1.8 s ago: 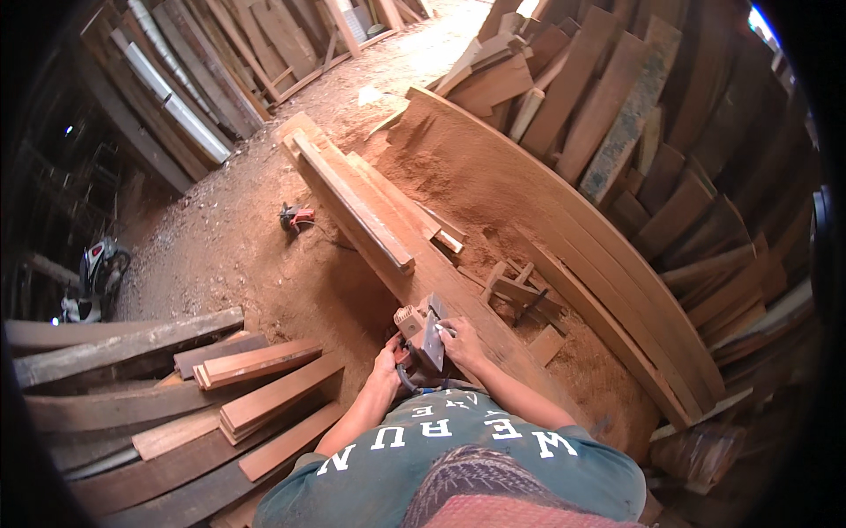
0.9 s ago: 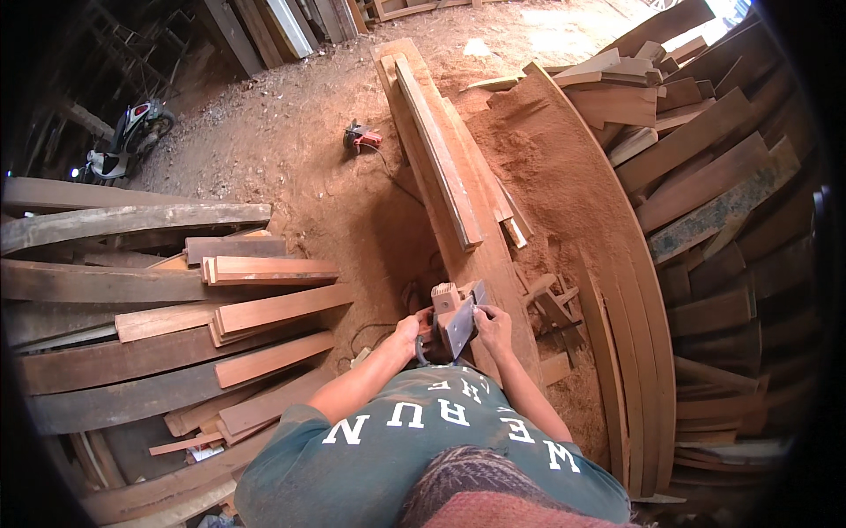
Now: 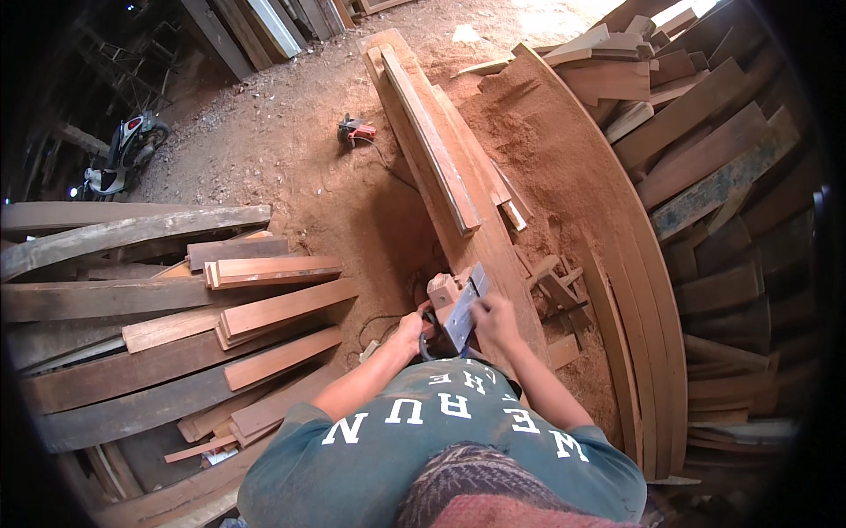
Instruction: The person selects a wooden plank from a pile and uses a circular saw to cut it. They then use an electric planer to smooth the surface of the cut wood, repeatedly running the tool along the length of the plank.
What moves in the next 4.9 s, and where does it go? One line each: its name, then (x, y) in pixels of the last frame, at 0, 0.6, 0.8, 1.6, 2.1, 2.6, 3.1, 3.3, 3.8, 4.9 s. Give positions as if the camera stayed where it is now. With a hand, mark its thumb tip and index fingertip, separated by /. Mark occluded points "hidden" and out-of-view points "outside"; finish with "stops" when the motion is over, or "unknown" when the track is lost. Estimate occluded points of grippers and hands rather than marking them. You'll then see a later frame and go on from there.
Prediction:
electric hand planer with blue knob: (453, 306) (448, 310) (448, 311) (483, 305) (507, 269) (487, 221) (413, 85) (417, 97) (487, 238) (391, 52)
left hand: (422, 309)/(435, 299) (414, 304)/(426, 318) (415, 304)/(424, 319) (476, 296)/(470, 283) (509, 307)/(504, 282) (394, 287)/(389, 272) (391, 132)/(388, 122) (401, 102)/(395, 91) (486, 228)/(470, 214) (357, 221)/(354, 220)
right hand: (473, 306)/(474, 305) (485, 286)/(488, 287) (480, 270)/(482, 270) (532, 329)/(535, 329) (512, 278)/(513, 270) (493, 237)/(496, 232) (408, 76)/(409, 78) (412, 86)/(414, 88) (488, 257)/(492, 247) (388, 48)/(388, 46)

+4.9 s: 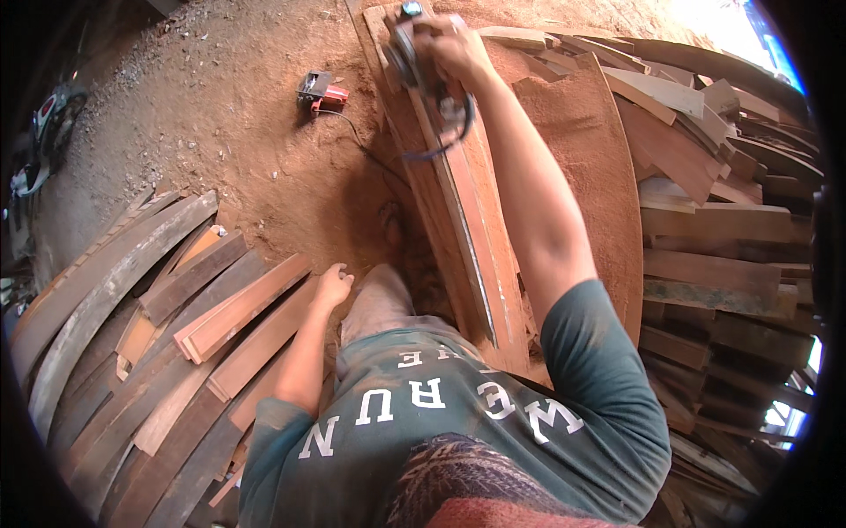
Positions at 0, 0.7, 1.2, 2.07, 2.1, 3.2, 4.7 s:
electric hand planer with blue knob: (426, 53) (440, 91) (455, 128) (509, 316) (512, 322) (470, 194) (471, 190)
left hand: (351, 277)/(344, 266) (351, 289)/(345, 283) (341, 275)/(336, 272) (356, 304)/(351, 300) (358, 305)/(352, 300) (369, 264)/(362, 250) (434, 186)/(424, 157)
right hand: (423, 47)/(419, 36) (447, 74)/(438, 58) (462, 129)/(453, 109) (514, 342)/(516, 334) (514, 346)/(516, 336) (477, 214)/(473, 190) (482, 204)/(471, 184)

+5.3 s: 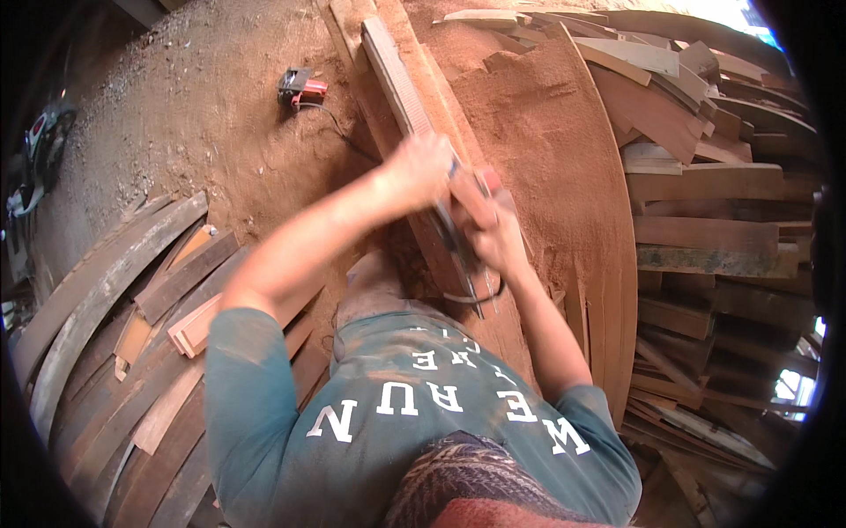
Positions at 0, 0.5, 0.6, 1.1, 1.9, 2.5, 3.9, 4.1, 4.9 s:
electric hand planer with blue knob: (465, 205) (376, 17) (375, 24) (496, 295) (379, 22) (384, 41) (396, 72) (370, 17) (473, 237)
left hand: (444, 177)/(438, 161) (350, 248)/(339, 233) (354, 281)/(344, 270) (350, 270)/(345, 265) (332, 273)/(327, 271) (338, 220)/(334, 216) (357, 153)/(343, 132) (350, 210)/(347, 187) (384, 213)/(392, 175)
right hand: (470, 222)/(466, 206) (374, 6)/(365, 6) (376, 12)/(369, 14) (503, 324)/(502, 309) (385, 15)/(383, 18) (391, 43)/(379, 20) (403, 69)/(389, 54) (368, 4)/(366, 6) (481, 262)/(479, 245)

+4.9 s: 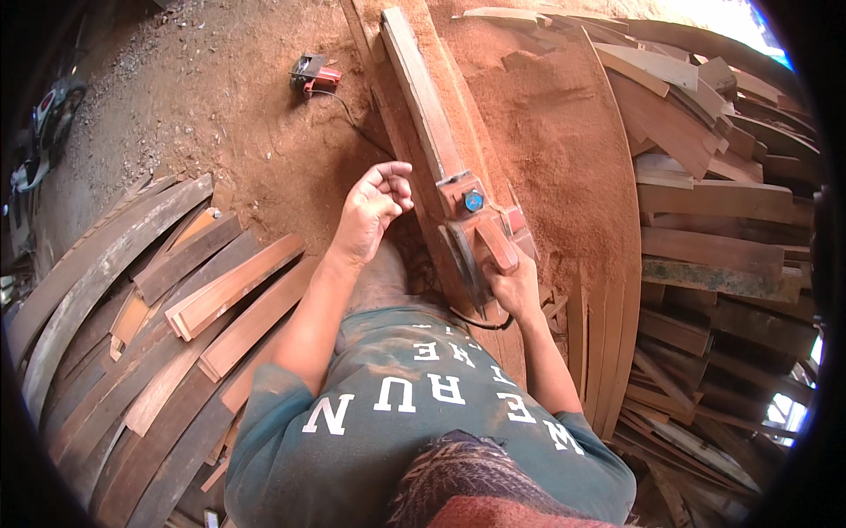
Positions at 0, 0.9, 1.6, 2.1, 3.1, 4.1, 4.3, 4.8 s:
electric hand planer with blue knob: (482, 238) (404, 46) (505, 333) (482, 218) (468, 190) (488, 270) (505, 337) (475, 210)
left hand: (396, 206)/(406, 168) (353, 219)/(355, 199) (397, 327)/(398, 310) (377, 302)/(374, 286) (351, 275)/(349, 266) (355, 299)/(353, 291) (355, 304)/(352, 298) (364, 297)/(362, 287)
right hand: (489, 263)/(488, 245) (402, 8)/(403, 22) (510, 355)/(511, 344) (481, 220)/(477, 207) (471, 194)/(471, 183) (490, 288)/(492, 272) (506, 354)/(509, 341) (483, 219)/(481, 209)

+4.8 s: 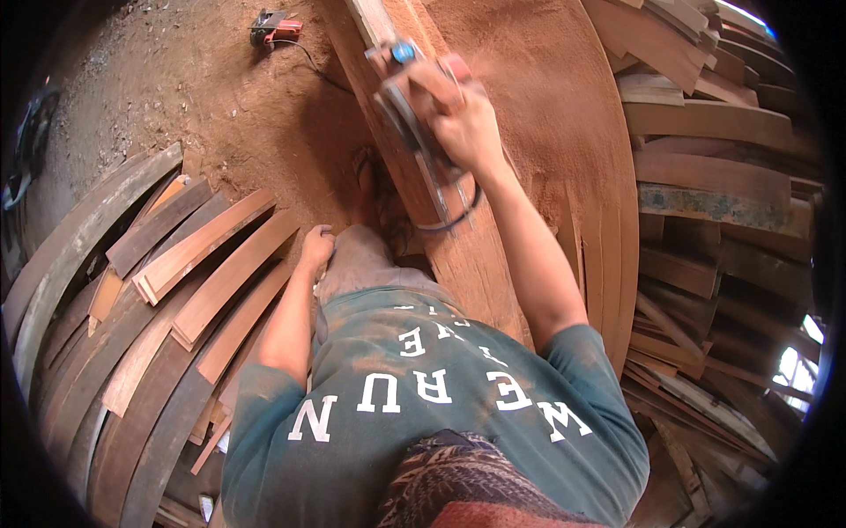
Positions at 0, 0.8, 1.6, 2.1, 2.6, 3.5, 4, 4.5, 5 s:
electric hand planer with blue knob: (423, 99) (430, 144) (524, 267) (517, 256) (513, 256) (492, 254) (489, 258) (514, 273) (517, 260)
long narrow wooden plank: (412, 99) (412, 99) (404, 83) (366, 19) (377, 4) (437, 99) (425, 74) (412, 80) (395, 100)
left hand: (328, 236)/(327, 227) (357, 223)/(357, 210) (454, 236)/(414, 177) (439, 205)/(354, 72) (434, 152)/(356, 37) (431, 201)/(421, 156) (470, 108)/(419, 71) (428, 110)/(381, 78) (429, 136)/(375, 109)
right hand: (434, 107)/(431, 98) (439, 164)/(442, 154) (519, 296)/(526, 280) (515, 287)/(522, 267) (508, 277)/(516, 265) (494, 276)/(501, 260) (489, 284)/(495, 271) (511, 306)/(519, 290) (515, 290)/(523, 274)

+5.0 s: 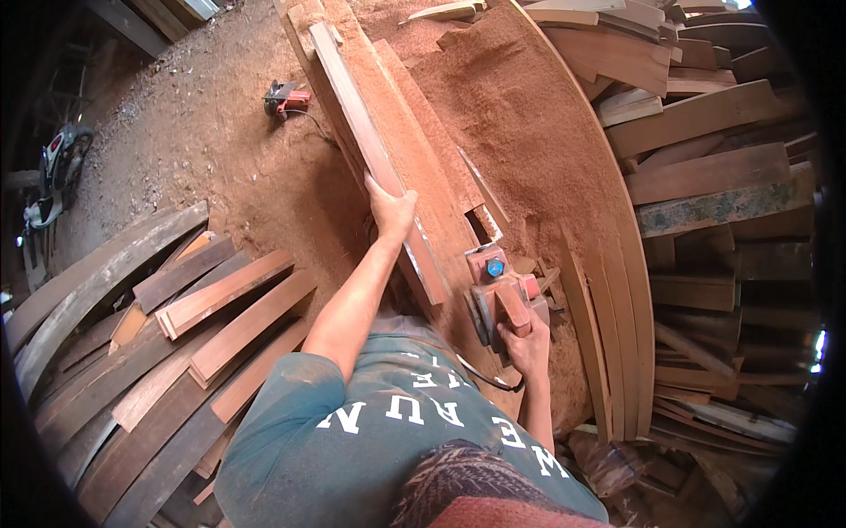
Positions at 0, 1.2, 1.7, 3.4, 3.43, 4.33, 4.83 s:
electric hand planer with blue knob: (501, 297) (444, 253) (377, 132) (388, 153) (396, 166) (513, 320) (502, 301)
long narrow wooden plank: (377, 158) (378, 142) (378, 142) (378, 142) (378, 142) (380, 143) (346, 89)
left hand: (411, 188)/(364, 168) (420, 235)/(425, 211) (380, 207)/(379, 194) (415, 312)/(433, 294) (412, 313)/(429, 294) (436, 276)/(402, 223) (365, 183)/(304, 112)
right hand: (501, 326)/(509, 311) (449, 276)/(454, 269) (387, 143)/(393, 139) (390, 159)/(401, 160) (399, 172)/(409, 173) (512, 348)/(517, 338) (506, 332)/(508, 313)

